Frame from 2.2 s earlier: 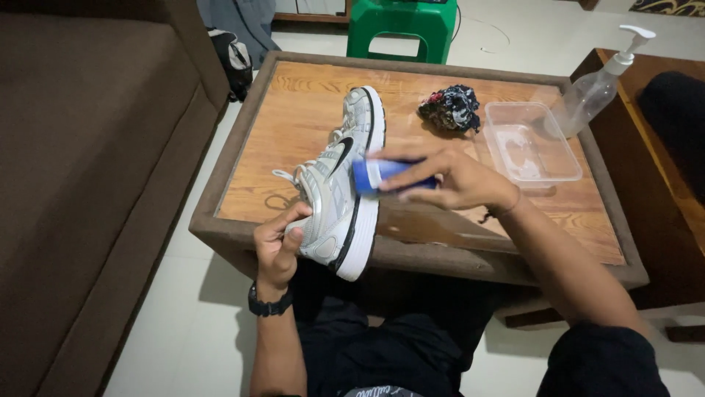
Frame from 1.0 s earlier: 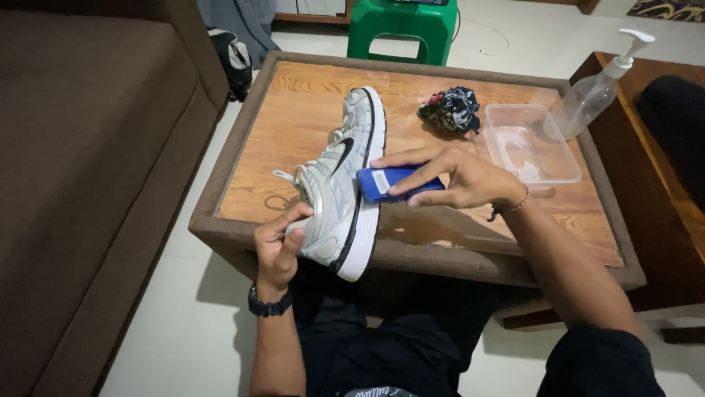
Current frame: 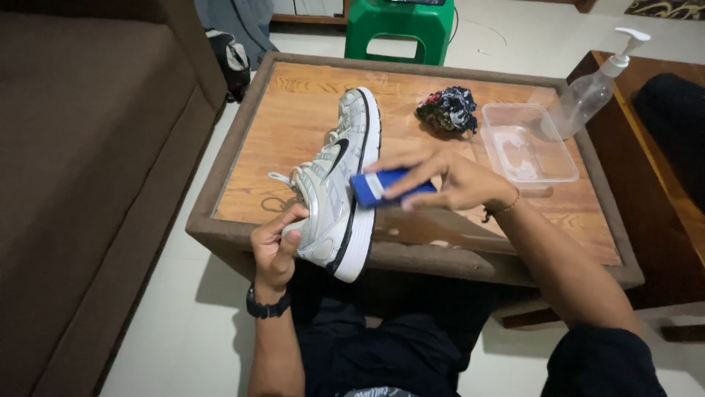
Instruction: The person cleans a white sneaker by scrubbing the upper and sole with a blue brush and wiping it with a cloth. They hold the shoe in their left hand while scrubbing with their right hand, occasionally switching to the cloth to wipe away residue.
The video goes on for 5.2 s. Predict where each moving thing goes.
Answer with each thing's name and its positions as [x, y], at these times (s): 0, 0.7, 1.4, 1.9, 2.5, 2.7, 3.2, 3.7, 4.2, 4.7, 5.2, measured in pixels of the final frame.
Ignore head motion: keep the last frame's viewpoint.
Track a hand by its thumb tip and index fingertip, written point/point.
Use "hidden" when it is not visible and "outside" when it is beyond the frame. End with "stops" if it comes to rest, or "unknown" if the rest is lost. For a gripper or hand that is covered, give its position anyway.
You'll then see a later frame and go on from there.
white sneaker: [336, 185] [337, 187] [337, 183] [342, 182] [346, 194] [346, 198] [347, 202] [347, 204] stops
blue brush: [392, 186] [389, 176] [385, 154] [399, 138] [407, 138] [420, 118] [420, 108] [420, 119] [423, 118] [436, 112] [426, 114]
left hand: [299, 232]/[309, 215] [301, 232]/[313, 215] [302, 228]/[307, 217] [302, 219]/[309, 215] [303, 227]/[310, 222] [301, 229]/[308, 225] [302, 229]/[308, 226] [300, 232]/[307, 231] [292, 233]/[303, 232] stops
right hand: [403, 204]/[386, 195] [389, 198]/[375, 189] [383, 176]/[372, 172] [400, 161]/[381, 151] [415, 166]/[398, 160] [424, 142]/[404, 131] [427, 133]/[406, 118] [423, 140]/[409, 128] [428, 142]/[415, 129] [442, 132]/[433, 120] [437, 135]/[426, 120]

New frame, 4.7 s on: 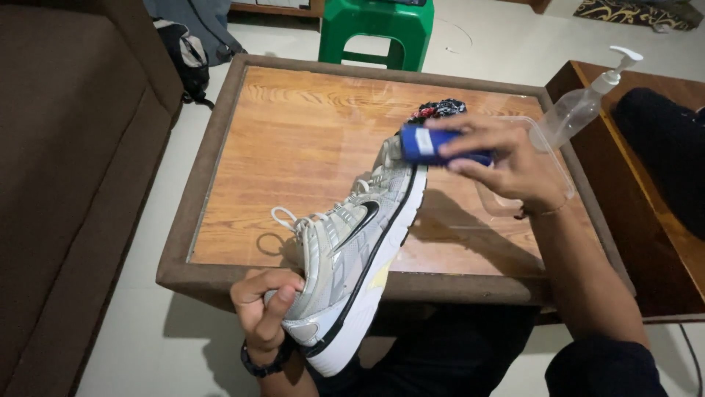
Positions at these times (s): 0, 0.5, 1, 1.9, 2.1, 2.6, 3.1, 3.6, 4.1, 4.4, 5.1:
white sneaker: [350, 254] [348, 253] [344, 253] [339, 249] [341, 252] [347, 251] [346, 254] [349, 260] [343, 256] [343, 247] [339, 240]
blue brush: [445, 147] [436, 151] [432, 145] [436, 147] [439, 156] [447, 148] [455, 147] [453, 150] [449, 161] [438, 149] [431, 149]
left hand: [292, 293]/[302, 287] [287, 295]/[299, 288] [281, 291]/[292, 285] [276, 278]/[276, 299] [283, 277]/[279, 297] [279, 268]/[273, 299] [278, 279]/[273, 302] [284, 280]/[283, 298] [280, 267]/[275, 300] [280, 264]/[278, 297] [278, 273]/[281, 295]
right hand: [451, 169]/[443, 156] [447, 173]/[436, 158] [433, 170]/[424, 156] [440, 165]/[426, 153] [443, 175]/[428, 162] [443, 164]/[433, 147] [462, 162]/[445, 142] [463, 154]/[448, 135] [460, 176]/[446, 159] [440, 172]/[428, 156] [434, 174]/[423, 160]

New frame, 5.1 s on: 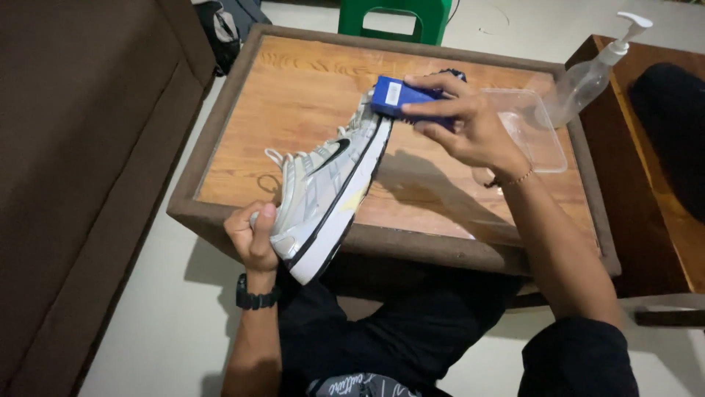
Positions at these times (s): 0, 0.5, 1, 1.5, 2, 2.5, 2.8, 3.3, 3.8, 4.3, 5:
blue brush: [413, 103] [397, 111] [390, 145] [387, 152] [387, 134] [359, 189] [355, 201] [352, 172] [332, 171] [346, 143] [339, 174]
left hand: [268, 209]/[271, 230] [272, 204]/[272, 234] [275, 207]/[277, 230] [272, 207]/[271, 235] [270, 207]/[272, 231] [270, 211]/[276, 233] [272, 215]/[277, 233] [278, 218]/[281, 236] [279, 218]/[284, 229] [283, 221]/[286, 230] [277, 227]/[284, 239]
right hand: [417, 129]/[403, 112] [402, 138]/[390, 123] [400, 166]/[393, 157] [398, 170]/[393, 165] [395, 157]/[390, 150] [376, 207]/[364, 196] [375, 218]/[352, 202] [374, 181]/[348, 179] [335, 237]/[324, 202] [335, 189]/[328, 163] [338, 218]/[331, 191]

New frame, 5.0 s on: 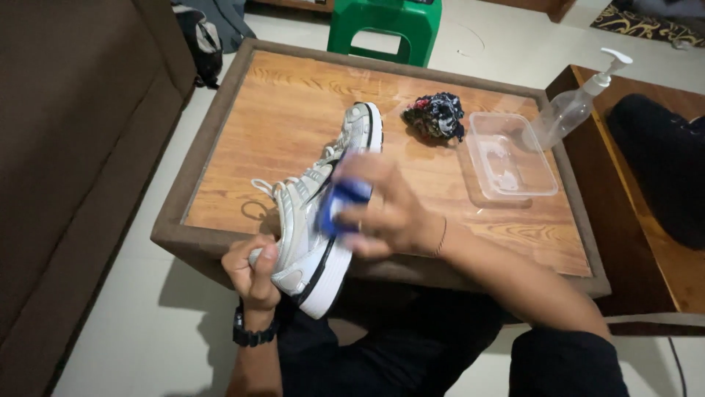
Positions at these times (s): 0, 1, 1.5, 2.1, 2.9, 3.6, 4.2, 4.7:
blue brush: [346, 198] [342, 207] [348, 191] [342, 206] [347, 198] [353, 183] [344, 209] [351, 194]
right hand: [345, 245]/[337, 216] [342, 263]/[329, 235] [338, 241]/[333, 214] [338, 262]/[327, 236] [343, 256]/[329, 228] [345, 235]/[337, 208] [345, 265]/[331, 241] [351, 245]/[339, 224]

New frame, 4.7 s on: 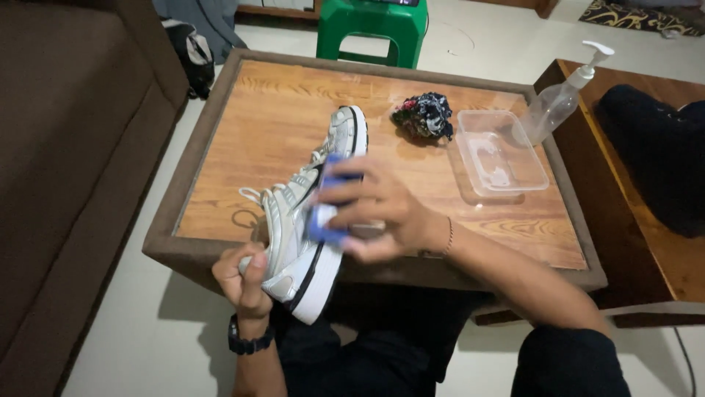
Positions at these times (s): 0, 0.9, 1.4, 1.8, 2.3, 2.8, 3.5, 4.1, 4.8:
blue brush: [335, 200] [335, 217] [335, 214] [338, 195] [336, 200] [337, 201] [337, 224] [395, 129] [392, 176]
right hand: [338, 249]/[325, 229] [352, 264]/[337, 254] [349, 265]/[334, 252] [343, 245]/[335, 232] [338, 250]/[331, 240] [340, 252]/[335, 239] [347, 269]/[338, 258] [392, 142]/[377, 113] [424, 132]/[382, 88]

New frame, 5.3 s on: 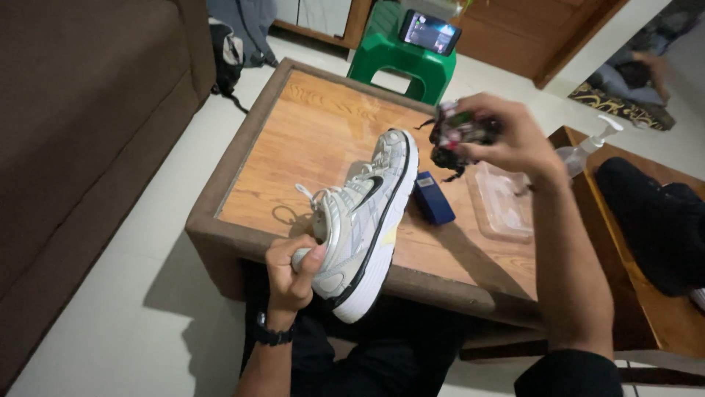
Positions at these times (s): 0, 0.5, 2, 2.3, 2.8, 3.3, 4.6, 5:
blue brush: [433, 198] [433, 198] [433, 198] [433, 198] [433, 198] [433, 198] [412, 205] [400, 228]
dark patterned cloth: [463, 135] [402, 231] [394, 229] [393, 276] [407, 310] [458, 142] [490, 154] [490, 154]
left hand: [326, 244]/[317, 268] [319, 245]/[314, 264] [321, 242]/[312, 274] [320, 248]/[317, 267] [320, 249]/[319, 263] [321, 240]/[316, 271] [318, 252]/[314, 274] [317, 255]/[316, 274]
right hand: [450, 150]/[450, 113] [377, 264]/[372, 229] [382, 253]/[374, 237] [400, 322]/[379, 298] [423, 344]/[402, 331] [444, 152]/[453, 126] [387, 244]/[372, 215] [400, 271]/[369, 258]

